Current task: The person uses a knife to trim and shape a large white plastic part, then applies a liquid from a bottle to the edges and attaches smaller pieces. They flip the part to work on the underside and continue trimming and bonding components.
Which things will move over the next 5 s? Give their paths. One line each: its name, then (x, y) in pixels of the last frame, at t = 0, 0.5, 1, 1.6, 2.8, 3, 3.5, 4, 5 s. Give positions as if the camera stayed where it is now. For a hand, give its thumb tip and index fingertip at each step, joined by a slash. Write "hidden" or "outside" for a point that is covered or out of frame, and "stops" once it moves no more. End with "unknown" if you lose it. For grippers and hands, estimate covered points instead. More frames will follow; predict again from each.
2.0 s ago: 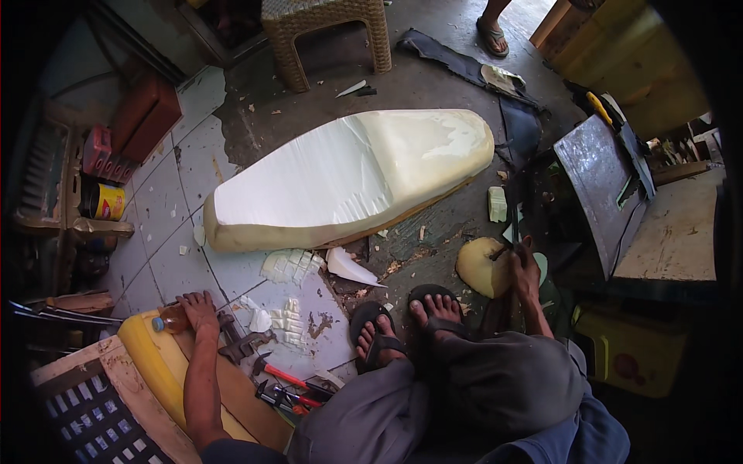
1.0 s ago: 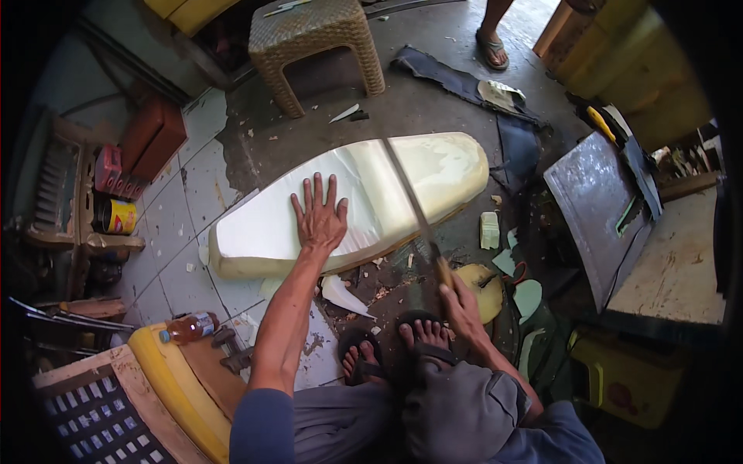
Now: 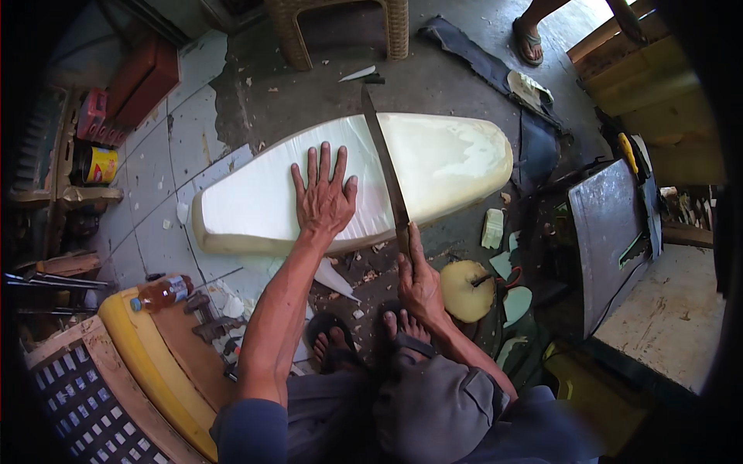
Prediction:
white foam motorcycle seat with black base: (354, 180) (355, 181) (351, 180) (346, 181) (362, 182) (378, 181) (373, 179) (353, 180) (317, 185)
long knife with wooden handle: (388, 174) (383, 176) (377, 181) (370, 196) (484, 207) (526, 268) (511, 248) stops
left hand: (350, 179)/(341, 147) (351, 180)/(341, 148) (352, 179)/(342, 147) (346, 177)/(329, 146) (339, 178)/(318, 152) (413, 232)/(413, 194) (405, 185)/(409, 154) (415, 188)/(419, 156) (246, 195)/(233, 171)
right hand: (402, 261)/(415, 226) (399, 261)/(411, 226) (398, 262)/(410, 227) (394, 271)/(404, 238) (446, 283)/(471, 256) (479, 294)/(502, 277) (467, 261)/(497, 241) (446, 222)/(468, 202) (437, 148)/(445, 123)

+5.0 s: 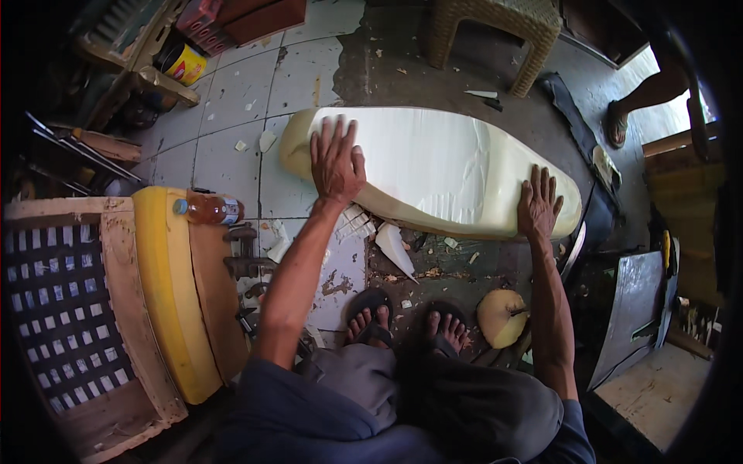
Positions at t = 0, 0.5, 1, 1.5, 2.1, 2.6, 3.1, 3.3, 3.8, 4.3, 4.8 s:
white foam motorcycle seat with black base: (430, 172) (425, 172) (423, 154) (426, 152) (459, 160) (474, 191) (460, 185) (458, 165) (464, 165) (448, 184) (448, 180)
left hand: (355, 151)/(352, 124) (338, 181)/(333, 182) (334, 157)/(345, 153) (326, 149)/(343, 146) (375, 184)/(366, 168) (363, 210)/(369, 203) (377, 227)/(393, 217) (375, 190)/(392, 191) (380, 210)/(398, 213) (362, 246)/(366, 245) (292, 187)/(308, 187)
right hand: (527, 186)/(539, 168) (533, 191)/(542, 173) (547, 178)/(551, 164) (493, 177)/(495, 153) (409, 157)/(425, 131) (555, 198)/(573, 191) (548, 210)/(560, 204) (521, 227)/(527, 219) (475, 244)/(468, 240) (503, 256)/(496, 250) (508, 255)/(502, 249)

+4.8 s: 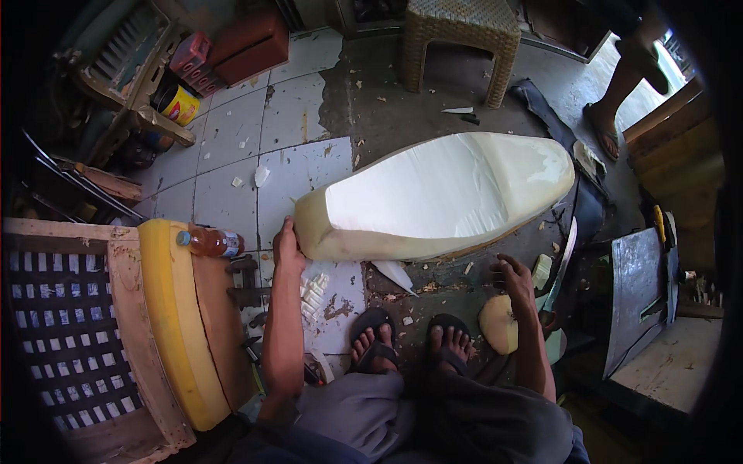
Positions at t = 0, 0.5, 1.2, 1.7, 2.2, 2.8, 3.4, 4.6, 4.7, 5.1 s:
white foam motorcycle seat with black base: (435, 197) (441, 198) (438, 197) (471, 192) (462, 194) (463, 193) (452, 196) (448, 193) (440, 195) (451, 197)
long knife with wooden handle: (557, 282) (557, 282) (563, 281) (449, 222) (342, 223) (340, 220) hidden (530, 265) stops
left hand: (288, 218)/(303, 217) (300, 215)/(311, 214) (297, 205)/(316, 207) (344, 200)/(369, 201) (340, 211)/(358, 215) (342, 210)/(358, 211) (362, 209)/(368, 215) (387, 261)/(357, 223) (384, 263)/(365, 236) (390, 275)/(377, 254)
right hand: (502, 260)/(496, 256) (513, 267)/(513, 259) (544, 326)/(559, 317) (489, 288)/(491, 274) (378, 279)/(388, 273) (373, 280)/(385, 273) (524, 267)/(540, 260) (437, 149)/(407, 143) (419, 158)/(396, 155) (401, 182)/(384, 177)

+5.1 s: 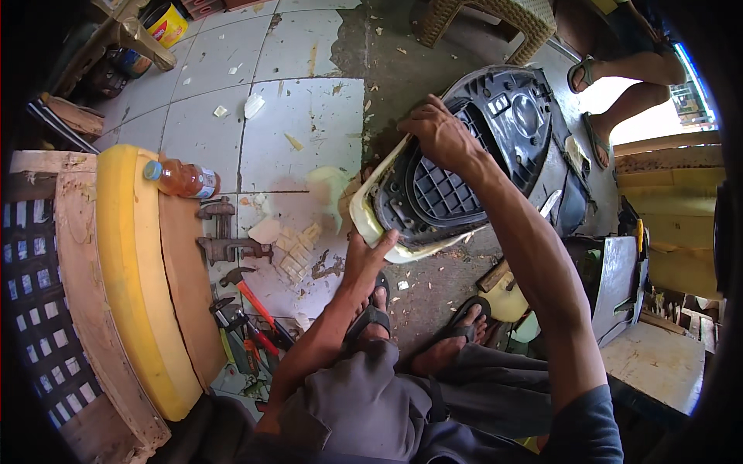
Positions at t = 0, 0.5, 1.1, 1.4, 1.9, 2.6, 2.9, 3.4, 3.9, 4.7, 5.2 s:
white foam motorcycle seat with black base: (464, 162) (466, 162) (468, 160) (468, 160) (468, 160) (475, 163) (476, 164) (477, 162) (485, 163) (496, 188) (524, 207)
long knife with wooden handle: (520, 244) (520, 244) (520, 244) (520, 244) (520, 244) (520, 244) (520, 244) (520, 244) (520, 244) (525, 241) (545, 347)
round yellow foam piece: (506, 297) (506, 297) (506, 297) (506, 297) (506, 297) (506, 297) (506, 297) (506, 297) (506, 297) (506, 297) (503, 334)
small ribbed pale foam block: (530, 253) (530, 253) (530, 253) (530, 253) (530, 253) (530, 253) (530, 253) (530, 253) (530, 253) (530, 253) (508, 358)
left hand: (397, 234)/(377, 209) (377, 236)/(370, 222) (351, 207)/(346, 193) (360, 208)/(362, 189) (363, 202)/(372, 184) (361, 190)/(366, 175) (405, 250)/(407, 242) (412, 257)/(420, 246) (406, 251)/(415, 245) (426, 214)/(407, 176) (466, 237)/(461, 199)
right hand: (423, 135)/(403, 126) (488, 215)/(474, 200) (482, 308)/(482, 299) (497, 314)/(497, 306) (486, 308)/(484, 297) (476, 302)/(472, 294) (456, 275)/(456, 266) (417, 254)/(411, 239) (416, 251)/(413, 244) (494, 254)/(510, 253) (493, 374)/(496, 380)

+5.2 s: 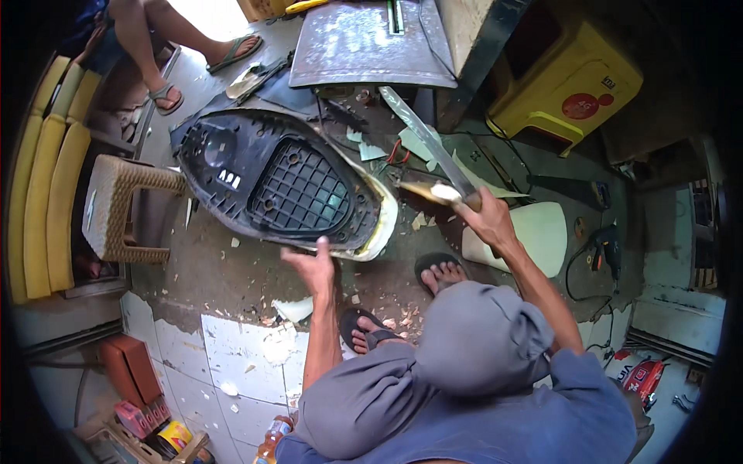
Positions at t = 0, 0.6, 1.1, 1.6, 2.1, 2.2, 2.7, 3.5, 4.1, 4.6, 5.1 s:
white foam motorcycle seat with black base: (284, 183) (305, 179) (297, 184) (293, 188) (295, 190) (294, 191) (294, 189) (289, 190) (294, 190) stops
long knife with wooden handle: (434, 148) (483, 167) (433, 214) (430, 212) (427, 209) (424, 214) (419, 212) (419, 212) (420, 211) (423, 211) (426, 218)
round yellow foam piece: (423, 190) (427, 223) stops
small ribbed pale foam block: (445, 193) (457, 241) (459, 229) stops
left hand: (316, 242)/(284, 246) (462, 248)/(457, 225) (357, 182)/(355, 172) (354, 182)/(345, 181) (355, 181)/(345, 180) (354, 182)/(344, 180) (357, 182)/(349, 179) (349, 179)/(345, 178) (356, 179)/(352, 175) stops
right hand: (461, 212)/(475, 200) (497, 239)/(497, 223) (479, 265)/(467, 238) (481, 265)/(468, 238) (473, 264)/(460, 234) (473, 263)/(459, 239) (463, 265)/(453, 234) (462, 264)/(452, 234) (462, 277)/(454, 228) (465, 278)/(457, 229) (457, 266)/(451, 236)

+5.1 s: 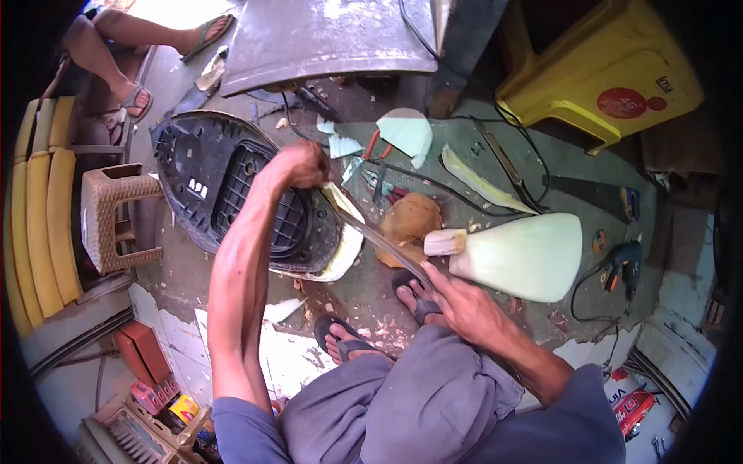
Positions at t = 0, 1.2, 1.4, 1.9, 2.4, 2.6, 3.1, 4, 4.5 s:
long knife with wooden handle: (387, 246) (466, 190) (431, 191) (395, 278) (390, 272) (399, 264) (399, 258) (390, 235) (388, 273)
left hand: (327, 179)/(320, 173) (357, 304)/(345, 304) (293, 272)/(295, 278) (302, 259)/(303, 251) (308, 259)/(313, 256) (319, 256)/(318, 261) (312, 260)/(308, 267) (294, 249)/(304, 246) (323, 255)/(322, 243)
right hand: (429, 296)/(425, 260) (505, 261)/(502, 224) (487, 264)/(481, 225) (447, 308)/(425, 289) (448, 306)/(429, 288) (454, 300)/(436, 282) (454, 298)/(438, 279) (447, 280)/(431, 259) (440, 302)/(420, 288)

